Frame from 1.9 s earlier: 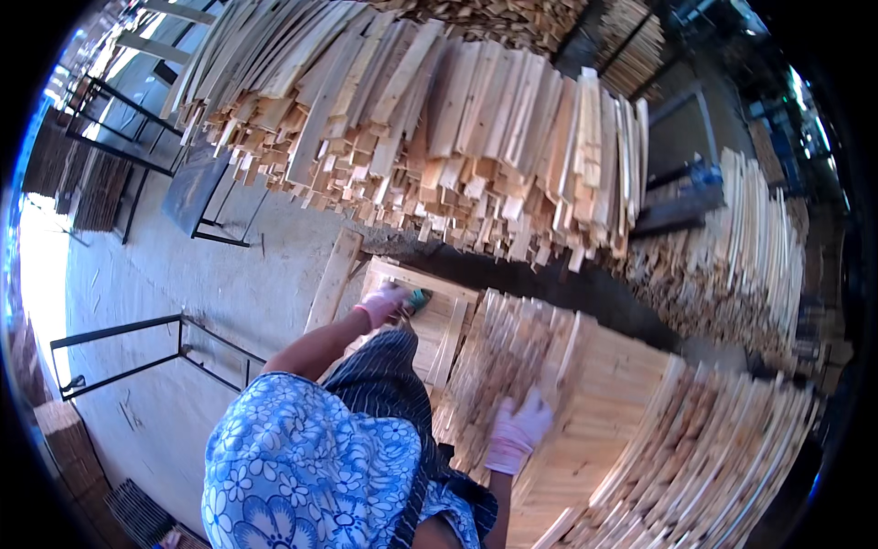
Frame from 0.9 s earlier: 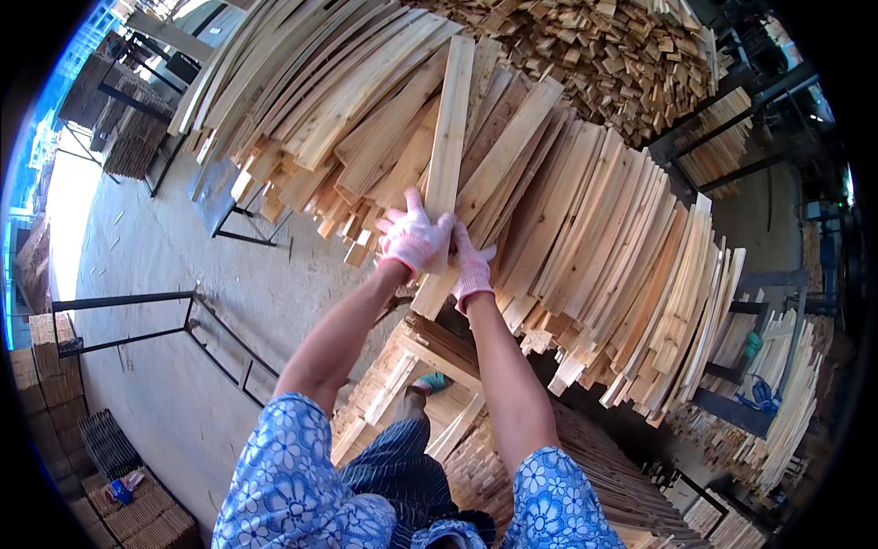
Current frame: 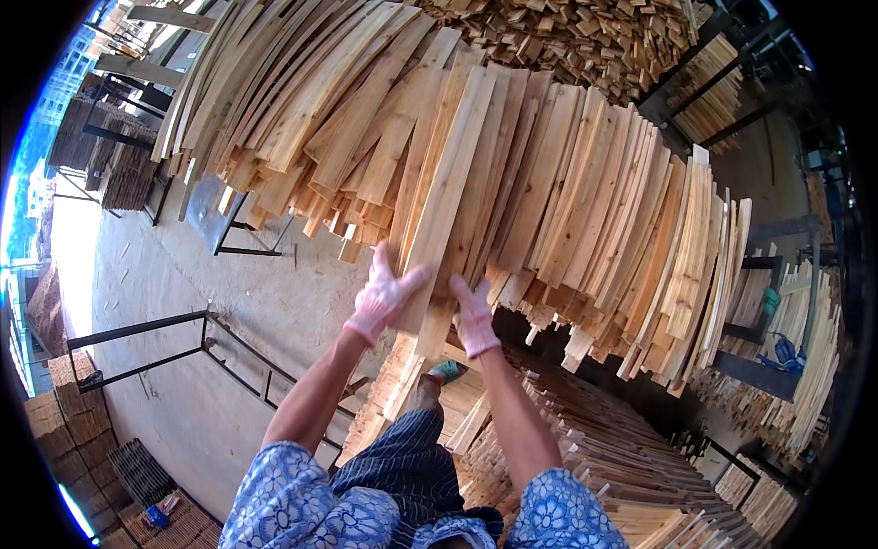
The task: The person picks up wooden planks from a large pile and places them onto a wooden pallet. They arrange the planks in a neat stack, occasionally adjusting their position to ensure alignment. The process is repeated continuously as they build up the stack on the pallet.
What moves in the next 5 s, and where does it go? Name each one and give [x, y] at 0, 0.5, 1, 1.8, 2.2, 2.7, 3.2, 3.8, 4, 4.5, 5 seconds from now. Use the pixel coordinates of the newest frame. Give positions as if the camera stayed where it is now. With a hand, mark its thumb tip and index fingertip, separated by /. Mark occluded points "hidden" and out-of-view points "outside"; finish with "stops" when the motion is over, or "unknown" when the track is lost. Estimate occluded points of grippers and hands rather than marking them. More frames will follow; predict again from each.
bundle of wooden planks: [446, 199] [449, 255] [446, 341] outside outside outside outside outside outside outside outside
left hand: [423, 270]/[380, 245] [409, 283]/[420, 273] [391, 320]/[411, 321] outside/[614, 525] outside [572, 544]/[615, 539] outside outside outside outside outside
right hand: [453, 277]/[475, 273] [485, 292]/[472, 288] [477, 366]/[471, 347] outside outside outside outside outside outside outside outside

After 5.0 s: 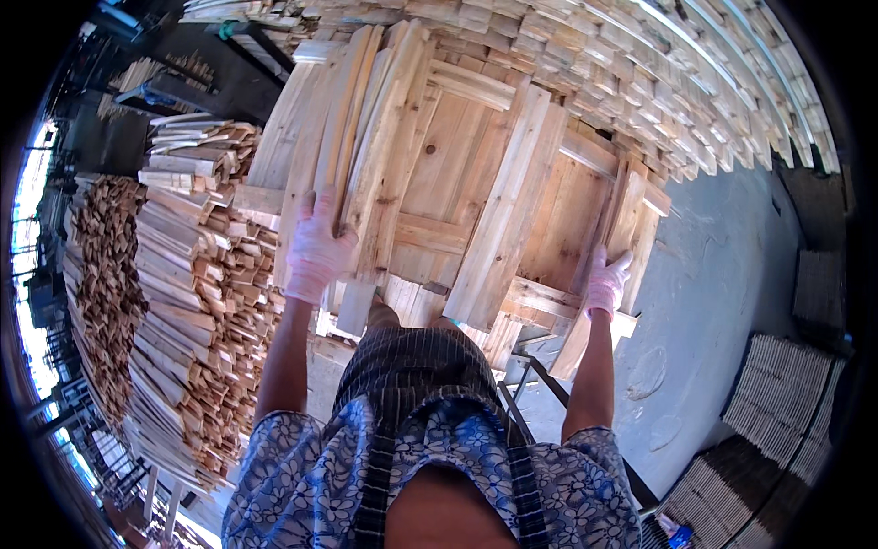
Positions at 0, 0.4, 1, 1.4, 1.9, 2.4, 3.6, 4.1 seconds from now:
bundle of wooden planks: [359, 158] [360, 140] [364, 149] [356, 140] [357, 147] [361, 147] [378, 152] [366, 149]
left hand: [352, 231]/[330, 189] [351, 233]/[328, 177] [336, 223]/[315, 174] [364, 233]/[332, 178] [366, 226]/[322, 189] [356, 225]/[331, 178] [376, 226]/[351, 187] [345, 218]/[328, 179]
right hand: [602, 248]/[631, 255] [532, 211]/[578, 205] [392, 184]/[442, 146] [592, 263]/[634, 242] [578, 263]/[611, 247] [573, 274]/[611, 255] [563, 234]/[593, 218] [501, 179]/[537, 153]

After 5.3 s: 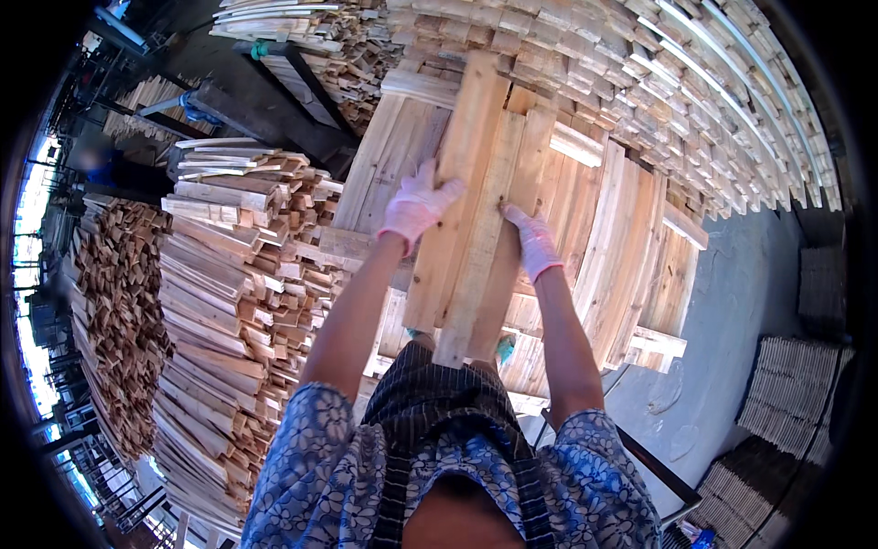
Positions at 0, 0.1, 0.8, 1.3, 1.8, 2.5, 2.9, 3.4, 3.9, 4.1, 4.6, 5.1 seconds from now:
bundle of wooden planks: [477, 213] [488, 217] [622, 280] [672, 299] [639, 286] [667, 301] [642, 289] [627, 279] [636, 275] stops
bundle of wooden planks: [206, 268] [206, 268] [206, 268] [206, 268] [206, 268] [206, 268] [206, 268] [206, 268] [206, 268] [206, 268] [204, 294] [204, 288]
left hand: [458, 190]/[424, 168] [481, 190]/[441, 172] [602, 284]/[573, 240] [654, 311]/[633, 274] [600, 307]/[599, 277] [606, 305]/[609, 278] [582, 377]/[590, 340] [590, 365]/[602, 334] [403, 323]/[394, 311] [298, 324]/[286, 326] [247, 305]/[244, 323] [248, 306]/[249, 319]
right hand: [502, 207]/[513, 198] [505, 203]/[519, 194] [620, 286]/[625, 269] [671, 296]/[676, 287] [650, 285]/[653, 279] [623, 282]/[651, 265] [671, 307]/[683, 289] [683, 284]/[689, 279] [452, 352]/[444, 333] [366, 365]/[357, 355] [249, 290]/[240, 263] [249, 294]/[242, 253]

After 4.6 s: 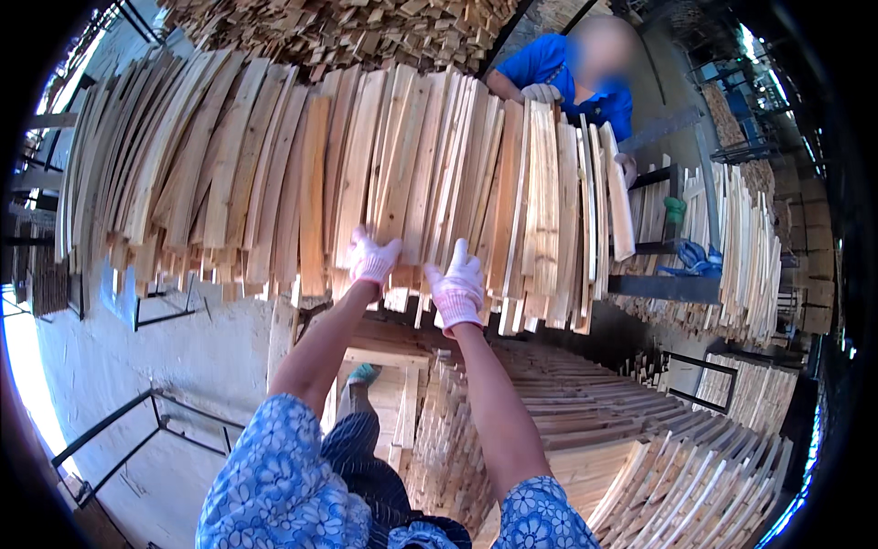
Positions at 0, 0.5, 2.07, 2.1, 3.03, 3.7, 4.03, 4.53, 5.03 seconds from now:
bundle of wooden planks: [407, 172] [417, 167] [411, 268] [412, 270] [529, 517] [554, 547] [557, 545] outside outside
left hand: [395, 246]/[362, 229] [396, 251]/[369, 237] [391, 334]/[399, 341] [393, 331]/[400, 337] [434, 489]/[432, 470] [532, 519]/[533, 487] [546, 465]/[567, 443] [549, 434]/[576, 411] [534, 451]/[569, 438]
right hand: [427, 268]/[461, 243] [416, 257]/[468, 233] [448, 321]/[438, 323] [446, 321]/[440, 323] [501, 521]/[505, 488] [538, 535]/[548, 539] [532, 532]/[552, 536] outside outside

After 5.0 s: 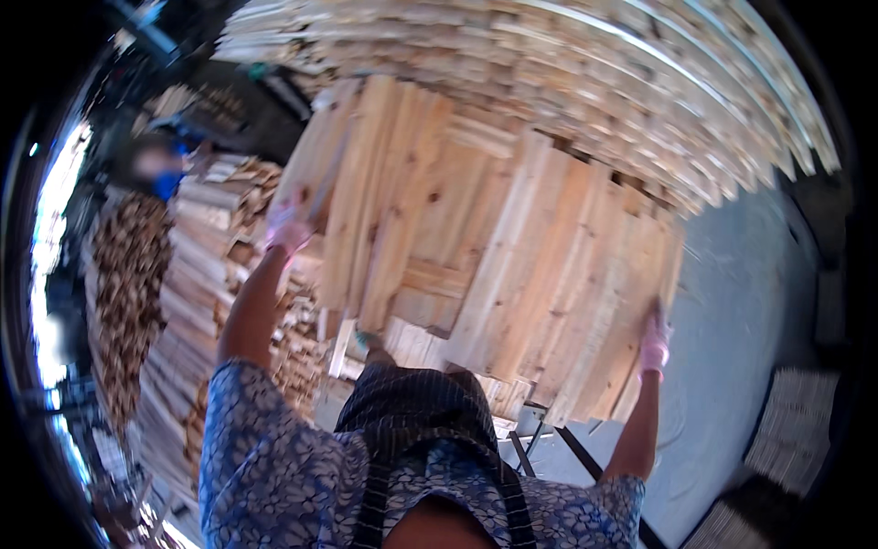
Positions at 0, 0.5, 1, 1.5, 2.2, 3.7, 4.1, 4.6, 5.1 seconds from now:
narrow wooden slats: hidden hidden [460, 222] [537, 259] [573, 182] [612, 195] stops
pale wooden plank: hidden [336, 190] [328, 181] [334, 179] [442, 226] [526, 390] [522, 391] [482, 378] [557, 351]
left hand: [311, 221]/[299, 190] [381, 223]/[353, 175] [367, 229]/[352, 187] [369, 211]/[342, 172] [454, 236]/[421, 193] [511, 382]/[521, 378] [521, 389]/[526, 380] [542, 413]/[556, 401] [436, 282]/[444, 254]
right hand: [649, 316]/[659, 300] [550, 247]/[562, 223] [445, 228]/[486, 199] [535, 323]/[558, 288] [621, 223]/[598, 196] [646, 315]/[654, 294] [647, 309]/[653, 292] [551, 435]/[545, 396] [593, 372]/[579, 353]

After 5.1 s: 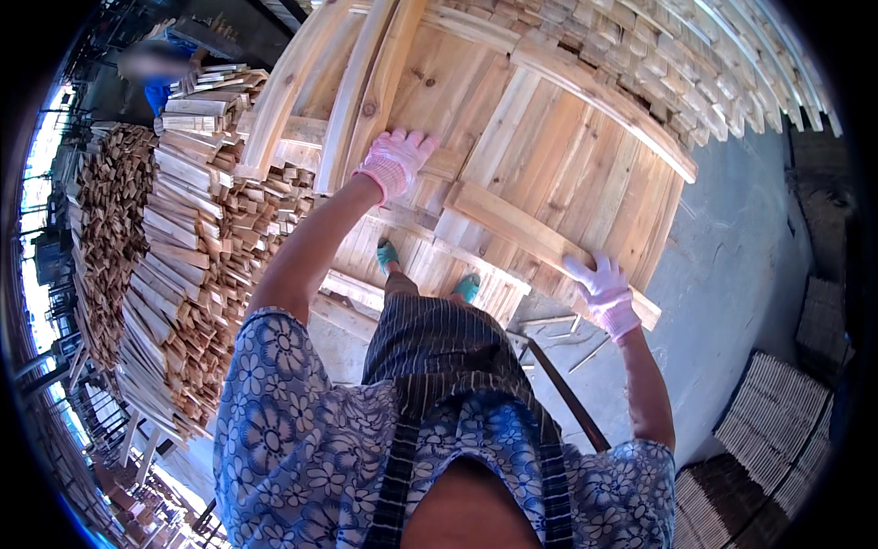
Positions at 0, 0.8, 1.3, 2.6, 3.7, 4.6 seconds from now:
bundle of wooden planks: [368, 89] [368, 89] [353, 72] [291, 64] [265, 62] [265, 62]
pale wooden plank: [549, 250] [493, 222] [447, 187] [447, 187] hidden hidden
left hand: [422, 169]/[433, 142] [298, 106]/[292, 81] [316, 112]/[317, 83] [292, 83]/[289, 73] unknown
right hand: [584, 286]/[570, 262] [447, 185]/[452, 157] [404, 75]/[432, 51] [327, 74]/[349, 44] unknown

